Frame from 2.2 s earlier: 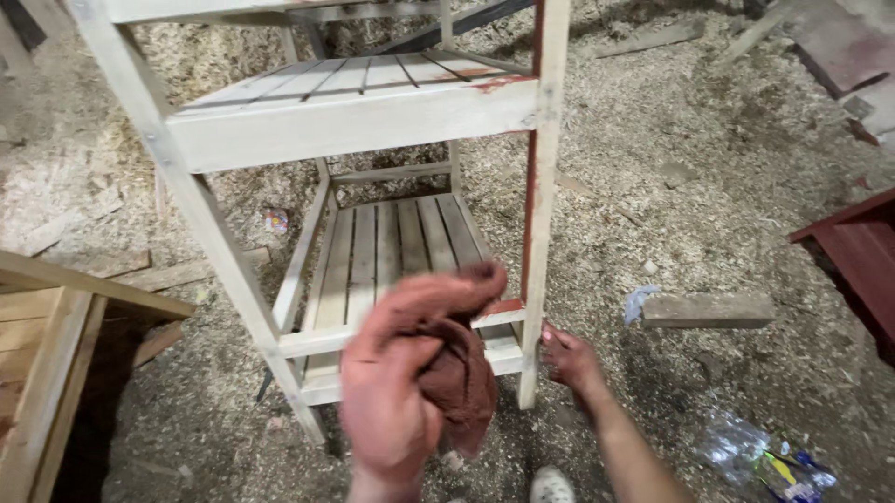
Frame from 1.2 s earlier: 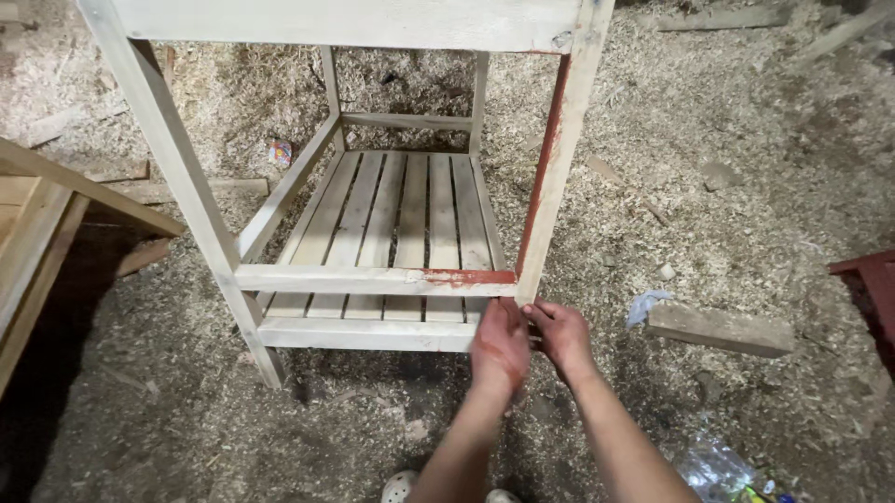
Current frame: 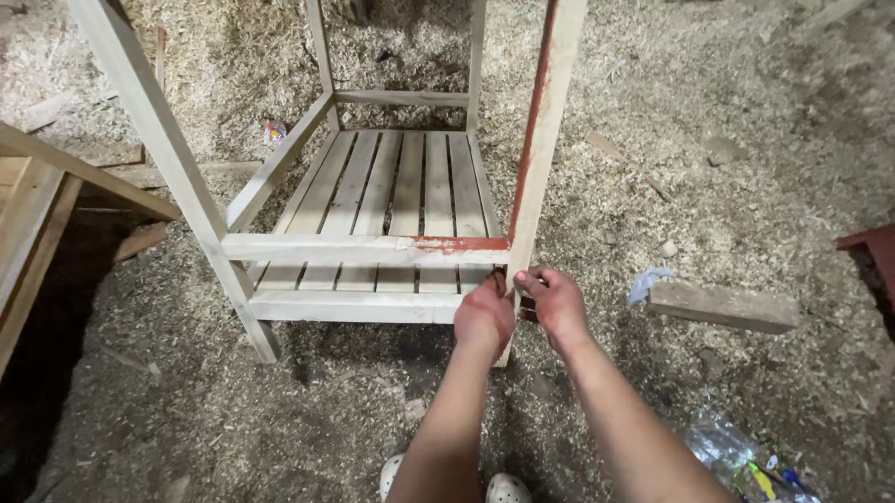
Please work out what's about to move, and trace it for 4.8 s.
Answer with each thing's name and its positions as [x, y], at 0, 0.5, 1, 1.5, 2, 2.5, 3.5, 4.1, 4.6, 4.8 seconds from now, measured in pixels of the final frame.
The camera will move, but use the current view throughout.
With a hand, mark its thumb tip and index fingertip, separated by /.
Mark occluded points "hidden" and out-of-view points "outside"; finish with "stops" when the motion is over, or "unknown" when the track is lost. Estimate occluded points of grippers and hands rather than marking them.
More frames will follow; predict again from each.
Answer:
red-stained cloth rag: [501, 286] [450, 275] [482, 284] [433, 333] [488, 281] [489, 252] [473, 292] [458, 311] [473, 285] [480, 287]
left hand: [508, 290]/[503, 280] [453, 289]/[468, 273] [493, 290]/[490, 293] [491, 315]/[496, 299] [497, 296]/[497, 291] [500, 269]/[495, 264] [507, 239]/[499, 232] [500, 269]/[502, 264] [495, 212]/[501, 180] [501, 191]/[503, 165]
right hand: [521, 275]/[519, 277] [520, 276]/[521, 278] [522, 304]/[519, 292] [520, 299]/[513, 293] [527, 288]/[523, 283] [532, 246]/[531, 239] [526, 235]/[526, 220] [530, 237]/[526, 219] [525, 232]/[535, 221] [501, 270]/[512, 248]

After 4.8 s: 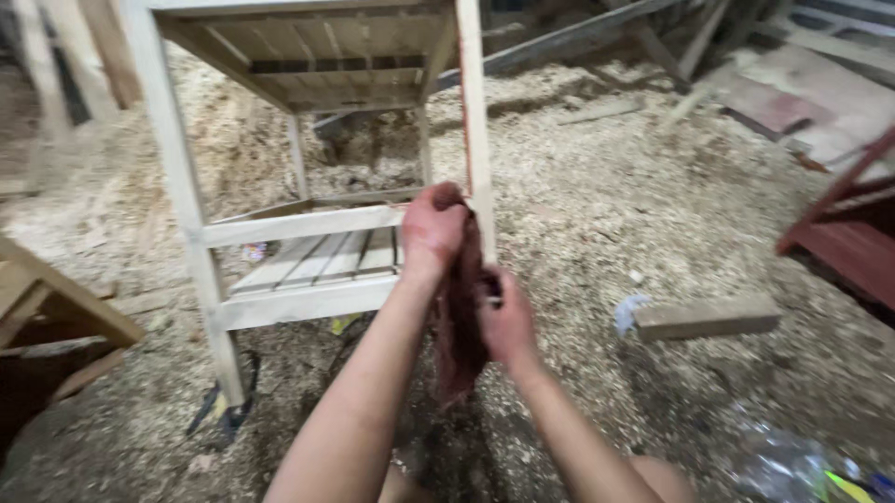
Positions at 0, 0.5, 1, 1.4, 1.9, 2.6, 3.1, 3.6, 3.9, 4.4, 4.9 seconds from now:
red-stained cloth rag: [460, 307] [466, 310] [486, 355] [457, 323] [447, 307] [439, 318] [434, 331] [431, 330] [447, 329] [477, 316] [453, 343]
left hand: [459, 205]/[457, 189] [429, 221]/[416, 231] [446, 278]/[451, 248] [422, 296]/[453, 275] [452, 261]/[464, 238] [471, 285]/[470, 265] [473, 281]/[474, 266] [459, 280]/[467, 260] [482, 281]/[477, 269] [479, 239]/[475, 235] [471, 276]/[471, 250]
right hand: [476, 283]/[482, 263] [487, 292]/[473, 282] [480, 263]/[464, 263] [441, 262]/[435, 259] [507, 268]/[522, 251] [484, 295]/[486, 271] [486, 297]/[487, 277] stops

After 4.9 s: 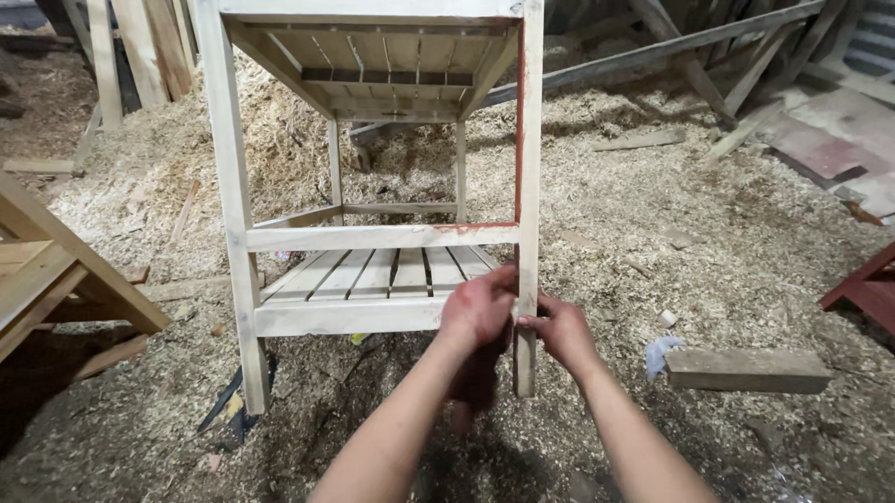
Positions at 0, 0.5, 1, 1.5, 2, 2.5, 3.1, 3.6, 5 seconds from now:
red-stained cloth rag: [480, 366] [498, 369] [458, 338] [461, 393] [529, 387] [517, 431] [504, 444] [534, 422] [490, 458]
left hand: [504, 298]/[505, 270] [532, 313]/[514, 292] [491, 276]/[491, 269] [478, 324]/[503, 305] [518, 333]/[523, 318] [523, 347]/[514, 334] [513, 369]/[514, 341] [531, 378]/[505, 328] [484, 387]/[499, 383]
right hand: [521, 322]/[523, 300] [526, 320]/[527, 300] [517, 318]/[520, 293] [519, 315]/[521, 294] [530, 330]/[531, 319] [530, 333]/[531, 327] [529, 332]/[529, 325] [533, 354]/[532, 337] [536, 356]/[541, 342]

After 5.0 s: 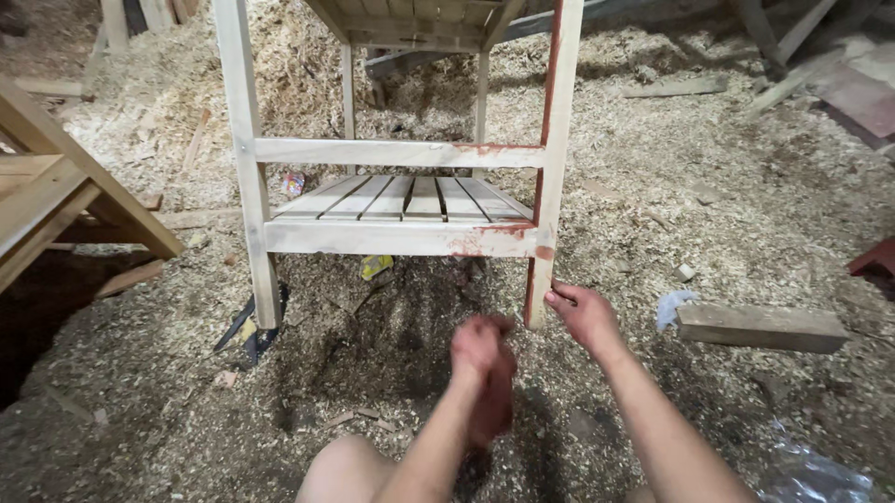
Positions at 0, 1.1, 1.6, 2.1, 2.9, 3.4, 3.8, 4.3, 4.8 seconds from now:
red-stained cloth rag: [494, 391] [519, 376] [476, 363] [525, 287] [519, 363] [519, 330] [527, 390] [547, 330] [531, 313]
left hand: [493, 325]/[508, 322] [471, 320]/[486, 317] [432, 343]/[463, 332] [492, 262]/[482, 263] [499, 330]/[488, 326] [503, 306]/[492, 303] [510, 354]/[498, 356] [543, 327]/[508, 294] [568, 317]/[500, 274]
right hand: [548, 297]/[553, 284] [546, 351]/[542, 344] [492, 345]/[492, 346] [560, 285]/[570, 286] [553, 282]/[552, 288] [553, 292]/[551, 286] [572, 311]/[563, 309] [576, 313]/[567, 298] [576, 312]/[539, 303]

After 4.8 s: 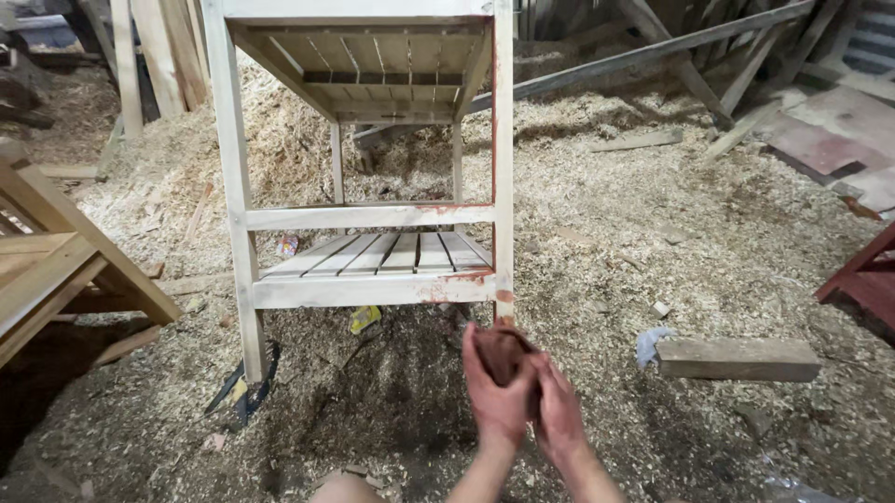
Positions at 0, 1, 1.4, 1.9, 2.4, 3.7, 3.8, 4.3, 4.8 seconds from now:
red-stained cloth rag: [503, 356] [491, 290] [489, 355] [494, 318] [492, 346] [474, 282] [474, 271] [448, 309] [444, 288]
left hand: [535, 358]/[472, 321] [507, 322]/[511, 282] [499, 385]/[510, 355] [503, 356]/[511, 316] [507, 372]/[514, 345] [497, 301]/[493, 266] [497, 284]/[496, 252] [471, 330]/[467, 309] [458, 300]/[460, 281]
right hand: [545, 353]/[513, 347] [560, 310]/[510, 320] [563, 308]/[513, 309] [566, 311]/[519, 314] [567, 316]/[520, 321] [516, 282]/[503, 273] [515, 278]/[499, 269] [508, 283]/[497, 273] [498, 287]/[499, 271]

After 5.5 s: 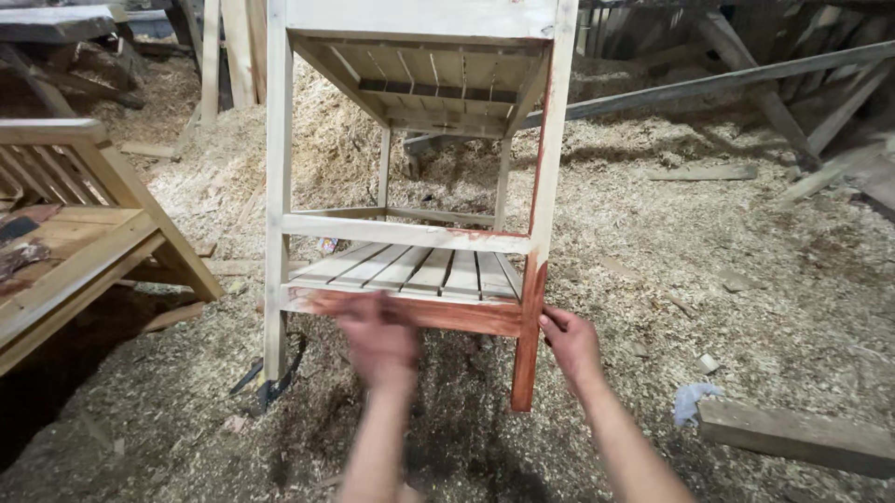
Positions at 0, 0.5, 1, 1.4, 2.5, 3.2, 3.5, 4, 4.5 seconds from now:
red-stained cloth rag: [378, 313] [448, 318] [314, 321] [524, 313] [418, 302] [395, 332] [395, 335] [373, 383] [376, 386]
left hand: [379, 292]/[359, 304] [456, 330]/[461, 306] [305, 294]/[295, 297] [546, 332]/[545, 322] [429, 307]/[429, 295] [399, 315]/[373, 288] [390, 325]/[377, 303] [320, 331]/[318, 305] [335, 320]/[326, 310]
right hand: [539, 318]/[540, 307] [549, 322]/[550, 308] [558, 318]/[558, 310] [560, 315]/[555, 302] [554, 323]/[556, 306] [482, 306]/[485, 291] [387, 379]/[408, 308] [385, 374]/[386, 351] [388, 348]/[373, 336]

